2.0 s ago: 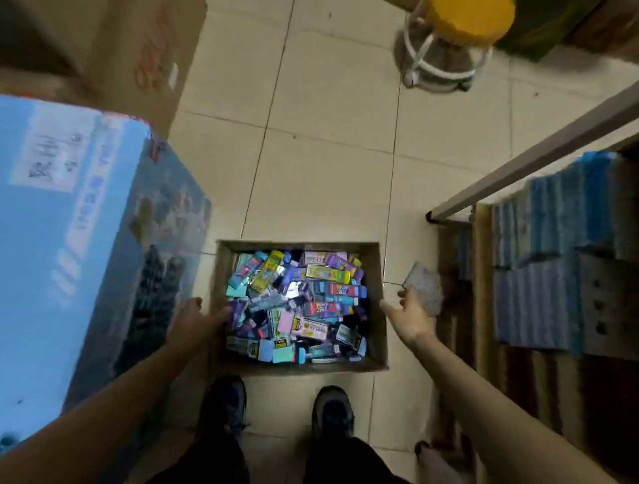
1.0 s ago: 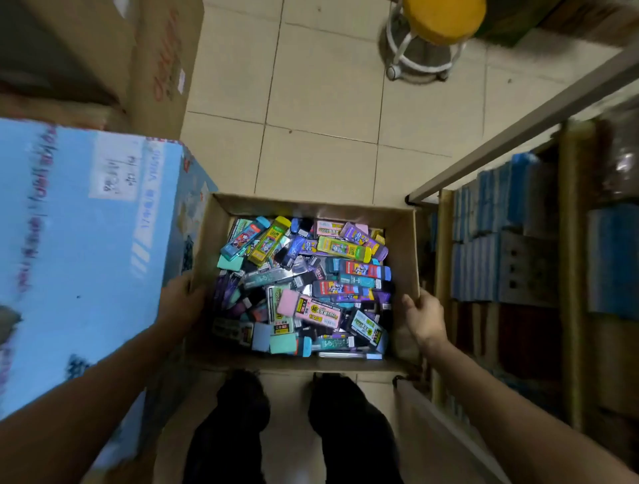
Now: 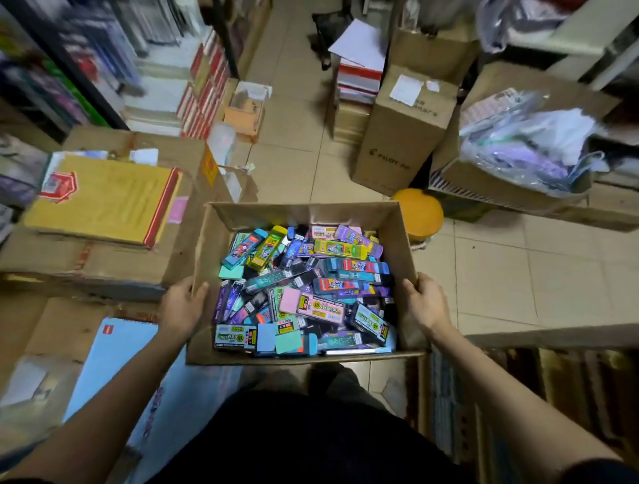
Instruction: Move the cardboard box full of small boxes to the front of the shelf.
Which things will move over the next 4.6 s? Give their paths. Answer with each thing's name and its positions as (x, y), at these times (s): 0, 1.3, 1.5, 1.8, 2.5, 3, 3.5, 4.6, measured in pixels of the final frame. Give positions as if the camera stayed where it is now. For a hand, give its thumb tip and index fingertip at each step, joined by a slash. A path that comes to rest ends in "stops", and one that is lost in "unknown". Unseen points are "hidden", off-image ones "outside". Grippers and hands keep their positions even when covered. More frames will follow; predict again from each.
open cardboard box of small cases: (306, 284) outside outside outside outside outside outside outside
left hand: (204, 283)/(203, 282) outside outside outside outside outside outside outside
right hand: (405, 280)/(406, 284) outside outside outside outside outside outside outside

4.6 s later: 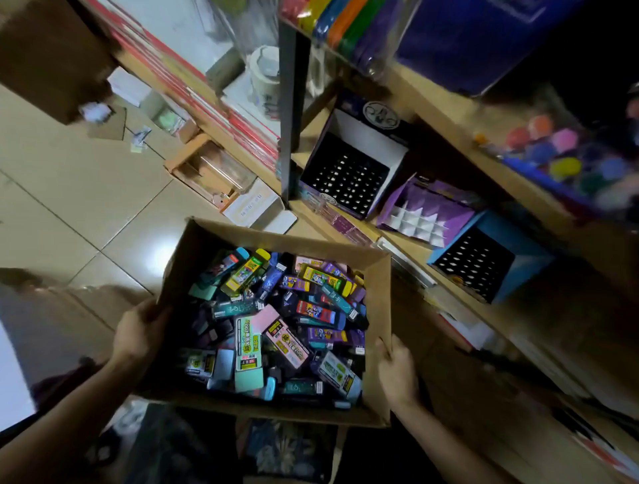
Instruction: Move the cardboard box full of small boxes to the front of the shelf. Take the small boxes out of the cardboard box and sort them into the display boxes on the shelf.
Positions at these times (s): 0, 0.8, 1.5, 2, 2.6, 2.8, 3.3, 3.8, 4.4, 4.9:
open cardboard box of small cases: (275, 321) (288, 293) (292, 286) stops
wide pink lead case: (281, 336) (281, 336) (281, 336) (281, 336) (281, 326) (284, 325) (289, 321) (296, 315) (292, 312) (319, 310)
purple cartoon lead case: hidden hidden hidden hidden hidden hidden hidden hidden (295, 263) (314, 261)
slim purple lead case with black cap: hidden hidden hidden hidden hidden hidden hidden (266, 280) (281, 266) (306, 259)
left hand: (170, 306)/(172, 308) (234, 297)/(232, 294) (248, 295)/(240, 288) (272, 292)/(265, 281) (275, 293)/(267, 288) (274, 295)/(268, 292) (266, 300)/(261, 288) (271, 291)/(269, 287) (289, 275)/(294, 271) (316, 272)/(319, 261)
right hand: (377, 339)/(373, 342) (341, 292)/(340, 293) (341, 288)/(344, 279) (304, 298)/(311, 287) (298, 303)/(305, 295) (301, 304)/(309, 298) (311, 304)/(317, 296) (312, 302)/(311, 291) (299, 276)/(298, 270) (321, 271)/(324, 262)

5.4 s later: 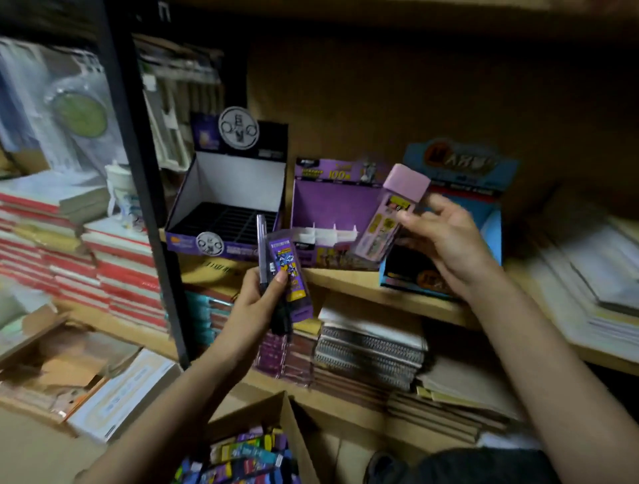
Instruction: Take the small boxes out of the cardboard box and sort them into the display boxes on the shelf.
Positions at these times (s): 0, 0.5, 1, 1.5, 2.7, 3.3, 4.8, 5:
wide pink lead case: (391, 214) (410, 211) (406, 212) (407, 206) stops
purple cartoon lead case: (291, 275) (297, 274) (300, 276) (277, 264) (314, 202) hidden (299, 207) (299, 207)
slim purple lead case with black cap: hidden hidden hidden hidden (216, 232) (213, 245) (166, 274) (182, 192)
slim purple lead case with black cap: (264, 254) (273, 248) (275, 251) (251, 243) (207, 236) (206, 247) (138, 236) (106, 226)
slim green lead case with black cap: (280, 309) (286, 306) (289, 305) (267, 298) (210, 289) (204, 302) (152, 297) (119, 283)
left hand: (284, 273)/(287, 270) (292, 272)/(296, 268) (294, 275)/(299, 269) (274, 264)/(278, 257) (217, 269)/(228, 255) (211, 281)/(227, 261) (155, 251)/(169, 250) (116, 244)/(131, 244)
right hand: (395, 215)/(396, 201) (415, 209)/(415, 194) (411, 218)/(422, 226) (277, 287)/(284, 281) (310, 191)/(306, 179) (259, 190)/(264, 200) (172, 273)/(164, 255) (193, 195)/(195, 182)

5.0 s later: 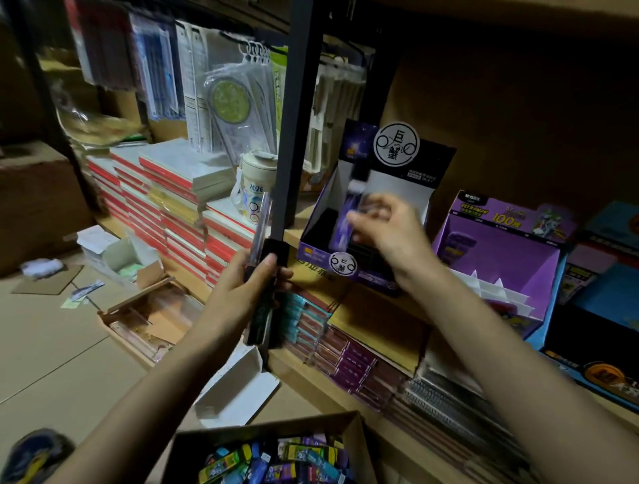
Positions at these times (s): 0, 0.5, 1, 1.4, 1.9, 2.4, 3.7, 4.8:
slim purple lead case with black cap: (346, 217) (344, 198) (338, 191) stops
slim purple lead case with black cap: (261, 233) (240, 232) (261, 240) (312, 281) (299, 307) (308, 301) (351, 196) (351, 196)
slim green lead case with black cap: (266, 294) (240, 293) (260, 303) (287, 351) (257, 329) (271, 309) (270, 280) (372, 198)
left hand: (273, 257)/(278, 254) (247, 256)/(257, 250) (267, 264)/(278, 255) (310, 315)/(319, 310) (281, 286)/(284, 304) (300, 281)/(300, 282) (275, 258)/(285, 250) (341, 256)/(314, 213)
right hand: (347, 217)/(352, 203) (342, 202)/(348, 200) (345, 206)/(341, 204) (325, 259)/(319, 260) (310, 324)/(293, 303) (305, 280)/(303, 273) (357, 213)/(355, 205) (381, 185)/(384, 175)

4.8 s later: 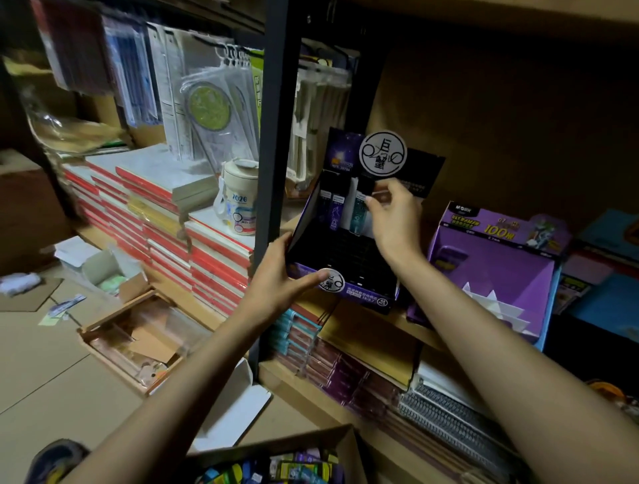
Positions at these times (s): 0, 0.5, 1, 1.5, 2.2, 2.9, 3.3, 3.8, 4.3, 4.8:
red cartoon lead case with blue cap: hidden hidden hidden hidden hidden hidden outside outside (316, 483) (364, 438)
red cartoon lead case with blue cap: hidden hidden hidden hidden hidden outside outside outside (290, 472) (326, 411)
left hand: (328, 272)/(299, 226) (316, 273)/(298, 231) (243, 424)/(243, 409) outside outside outside outside outside outside (364, 460)/(377, 459)
right hand: (369, 195)/(371, 184) (363, 203)/(364, 204) (329, 374)/(327, 360) outside outside outside outside outside (292, 478)/(294, 456) (334, 409)/(335, 392)

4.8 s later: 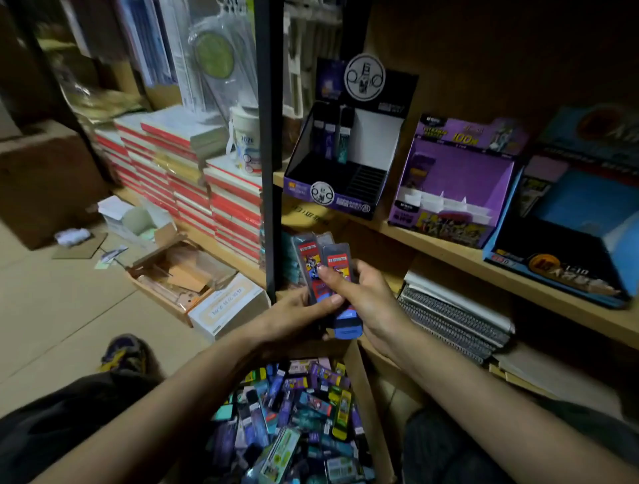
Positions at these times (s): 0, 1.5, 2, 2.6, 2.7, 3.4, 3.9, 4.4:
red cartoon lead case with blue cap: (342, 290) (384, 187) (468, 160) (439, 173) stops
red cartoon lead case with blue cap: (313, 271) (282, 205) (317, 208) (321, 207) (324, 207) (317, 204) (333, 209) (366, 226)
slim teal lead case with black cap: hidden (302, 208) (337, 212) (341, 212) (346, 211) (365, 220) (392, 211) (538, 168)
slim blue-green lead case with black cap: hidden hidden hidden hidden hidden (307, 198) (323, 192) (358, 206)
left hand: (341, 301)/(353, 304) (304, 209)/(307, 221) (336, 222)/(337, 232) (340, 221)/(342, 233) (345, 223)/(348, 233) (337, 197)/(344, 219) (357, 228)/(357, 227) (367, 216)/(378, 223)
right hand: (319, 268)/(322, 263) (408, 197)/(397, 176) (478, 149)/(472, 135) (456, 161)/(459, 147) (425, 179)/(423, 175) (360, 231)/(364, 216) (408, 209)/(405, 199) (549, 156)/(564, 145)

